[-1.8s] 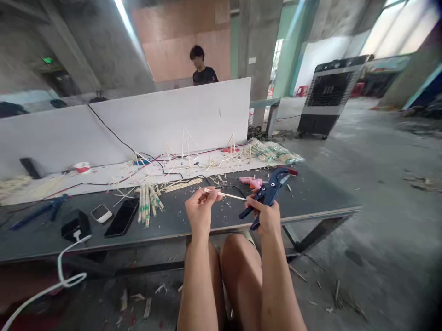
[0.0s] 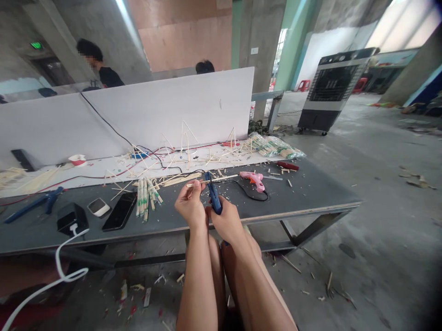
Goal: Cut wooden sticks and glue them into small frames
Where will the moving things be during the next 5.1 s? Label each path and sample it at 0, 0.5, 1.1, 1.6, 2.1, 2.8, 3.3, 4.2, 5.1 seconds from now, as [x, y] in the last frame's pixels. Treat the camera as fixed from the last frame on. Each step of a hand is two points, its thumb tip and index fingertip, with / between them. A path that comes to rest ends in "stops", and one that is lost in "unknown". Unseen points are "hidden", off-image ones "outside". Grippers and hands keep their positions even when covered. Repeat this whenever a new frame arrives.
blue cutting pliers: [215, 197] [214, 196] [213, 197] [209, 199] [208, 202] [210, 203] [211, 203] [257, 187] [259, 185]
wooden stick: [214, 180] [214, 181] [213, 180] [210, 184] [208, 190] [210, 193] [236, 186] stops
left hand: [200, 180]/[197, 182] [200, 180]/[198, 182] [199, 180]/[197, 183] [197, 182]/[195, 185] [198, 186]/[196, 189] [199, 189]/[198, 191] [200, 189]/[200, 191] [216, 194]/[216, 199] [229, 182]/[225, 190]
right hand: [210, 208]/[209, 207] [210, 208]/[210, 208] [210, 208]/[211, 210] [207, 211]/[206, 212] [206, 216]/[206, 215] [209, 218]/[209, 217] [210, 218]/[211, 217] [243, 187]/[245, 190] [245, 185]/[247, 186]

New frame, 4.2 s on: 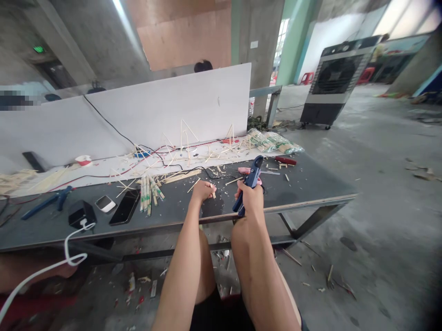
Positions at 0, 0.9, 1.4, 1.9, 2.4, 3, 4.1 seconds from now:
blue cutting pliers: [251, 181] [253, 179] [254, 179] [252, 179] [249, 179] [243, 176] [245, 176]
wooden stick: [231, 181] [231, 181] [231, 181] [234, 174] [233, 187] [227, 190] [226, 188]
left hand: [214, 189]/[214, 194] [226, 178]/[223, 185] [226, 181]/[224, 186] [231, 179]/[230, 184] [235, 189]/[234, 198] [230, 196]/[231, 198] [229, 197]/[228, 197]

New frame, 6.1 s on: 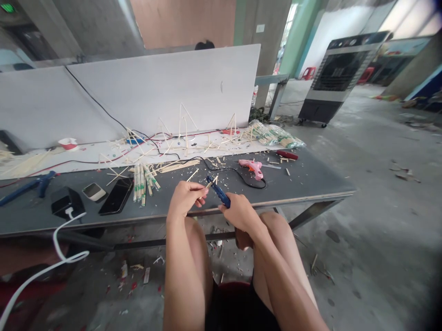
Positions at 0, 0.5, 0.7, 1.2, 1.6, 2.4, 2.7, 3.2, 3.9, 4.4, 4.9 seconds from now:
blue cutting pliers: [221, 194] [221, 195] [220, 196] [220, 195] [220, 195] [224, 192] [226, 189] [225, 189] [224, 190] [225, 189] [231, 186]
wooden stick: [210, 184] [210, 184] [210, 184] [209, 185] [209, 185] [214, 180] [217, 176] [216, 176] [216, 178] [216, 175] [218, 174]
left hand: [209, 190]/[209, 193] [210, 192]/[210, 194] [208, 192]/[208, 198] [206, 191]/[206, 197] [206, 192]/[207, 195] [209, 183]/[212, 187] [213, 178]/[214, 179] [211, 179]/[213, 182] [210, 181]/[213, 185] [209, 177]/[211, 184] [204, 174]/[205, 180]
right hand: [223, 206]/[224, 207] [223, 206]/[225, 207] [222, 208]/[225, 209] [220, 206]/[223, 208] [221, 206]/[223, 209] [222, 203]/[225, 205] [224, 199]/[224, 202] [223, 201]/[224, 203] [224, 204]/[224, 205] [223, 200]/[224, 203] [229, 195]/[231, 199]

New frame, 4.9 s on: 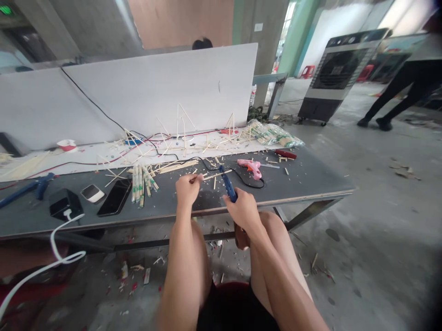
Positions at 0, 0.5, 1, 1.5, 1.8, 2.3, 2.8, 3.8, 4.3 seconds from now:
blue cutting pliers: [229, 187] [230, 185] [224, 189] [225, 189] [225, 189] [224, 189] [224, 190] [219, 194] [237, 187]
wooden stick: [216, 175] [221, 172] [216, 175] [218, 174] [217, 175] [217, 174] [215, 176] [211, 183] [203, 182]
left hand: [202, 175]/[203, 181] [214, 174]/[216, 173] [209, 176]/[210, 183] [211, 175]/[210, 186] [211, 174]/[208, 189] [213, 175]/[213, 182] [211, 175]/[208, 188] [208, 179]/[207, 188] [195, 179]/[198, 181]
right hand: [227, 196]/[229, 200] [228, 196]/[229, 201] [222, 198]/[224, 203] [222, 200]/[224, 203] [223, 199]/[224, 201] [222, 199]/[224, 203] [221, 201]/[222, 203] [213, 203]/[217, 207] [230, 193]/[235, 196]

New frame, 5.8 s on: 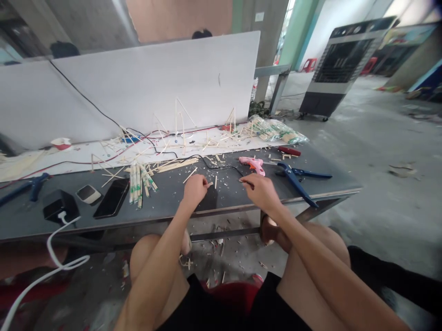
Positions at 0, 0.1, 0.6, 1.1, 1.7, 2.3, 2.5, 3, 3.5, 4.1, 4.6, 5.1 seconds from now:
wooden stick: [209, 185] [210, 185] [205, 180] [212, 181] [213, 184] [214, 185] [214, 185] [214, 185] [212, 194] [209, 185] [210, 188] [209, 191]
short wooden stick piece: [215, 182] [215, 182] [213, 183] [214, 181] [214, 185] [215, 186] [214, 186] [214, 186] [213, 195] [209, 187] [211, 189] [209, 192]
left hand: [208, 185]/[208, 188] [208, 187]/[207, 190] [207, 180]/[210, 180] [217, 180]/[214, 180] [214, 185]/[213, 186] [215, 185]/[215, 188] [216, 186]/[215, 188] [213, 185]/[211, 190] [214, 191]/[214, 194] [211, 186]/[210, 192] [208, 192]/[209, 191] [202, 188]/[207, 187]
right hand: [246, 181]/[240, 180] [234, 182]/[229, 180] [219, 186]/[218, 182] [216, 181]/[214, 183] [218, 186]/[214, 189] [219, 186]/[214, 189] [219, 186]/[215, 190] [219, 187]/[214, 191] [215, 185]/[212, 185] [213, 184]/[213, 186] [213, 184]/[216, 190] [217, 191]/[216, 189]

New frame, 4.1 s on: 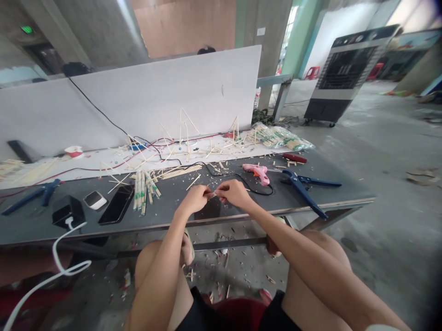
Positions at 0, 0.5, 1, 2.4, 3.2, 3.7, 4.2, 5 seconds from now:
blue cutting pliers: [300, 183] [300, 183] [300, 183] [300, 183] [300, 181] [307, 187] [289, 183] [245, 173]
wooden stick: [193, 182] [193, 182] [193, 182] [196, 177] [199, 170] [197, 166] [218, 172] [238, 184]
left hand: [214, 194]/[212, 200] [211, 200]/[212, 199] [205, 195]/[210, 195] [195, 183]/[198, 182] [206, 175]/[204, 175] [201, 170]/[202, 174] [218, 179]/[216, 179] [215, 196]/[211, 198]
right hand: [216, 191]/[216, 194] [216, 192]/[219, 198] [220, 198]/[219, 197] [245, 217]/[243, 216] [292, 181]/[309, 179] [300, 189]/[316, 189] unknown

